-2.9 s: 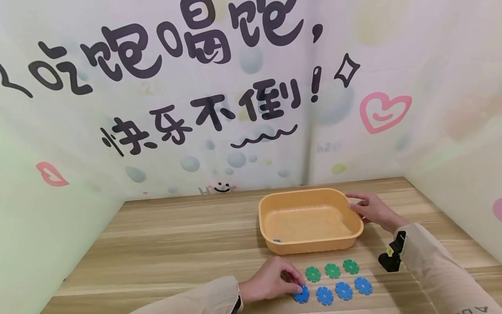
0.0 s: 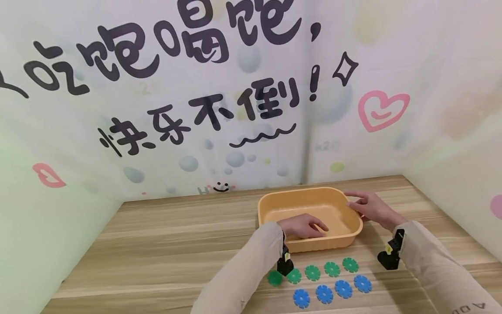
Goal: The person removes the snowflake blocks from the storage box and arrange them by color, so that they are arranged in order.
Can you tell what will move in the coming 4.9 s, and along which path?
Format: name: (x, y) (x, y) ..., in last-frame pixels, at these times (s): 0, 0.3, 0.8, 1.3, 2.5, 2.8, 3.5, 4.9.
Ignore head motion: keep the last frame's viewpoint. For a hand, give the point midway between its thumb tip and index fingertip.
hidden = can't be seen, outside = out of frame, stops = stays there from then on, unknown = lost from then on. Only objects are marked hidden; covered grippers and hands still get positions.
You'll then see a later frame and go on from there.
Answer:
blue snowflake block: hidden hidden hidden hidden (286, 239) (289, 238) (296, 225) (281, 299)
left hand: (325, 234) (335, 233) (341, 237) (303, 239) (284, 240) (288, 239) (296, 221) (286, 293)

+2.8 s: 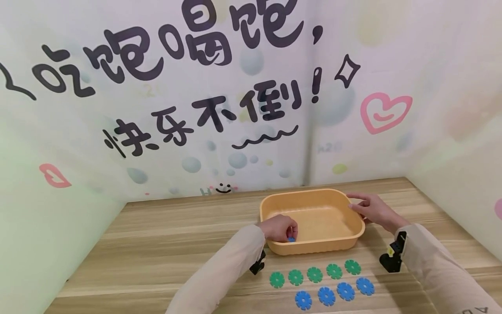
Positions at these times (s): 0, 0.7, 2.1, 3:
blue snowflake block: (291, 239) (298, 226) (283, 300) (282, 300)
left hand: (290, 241) (298, 222) (288, 294) (287, 295)

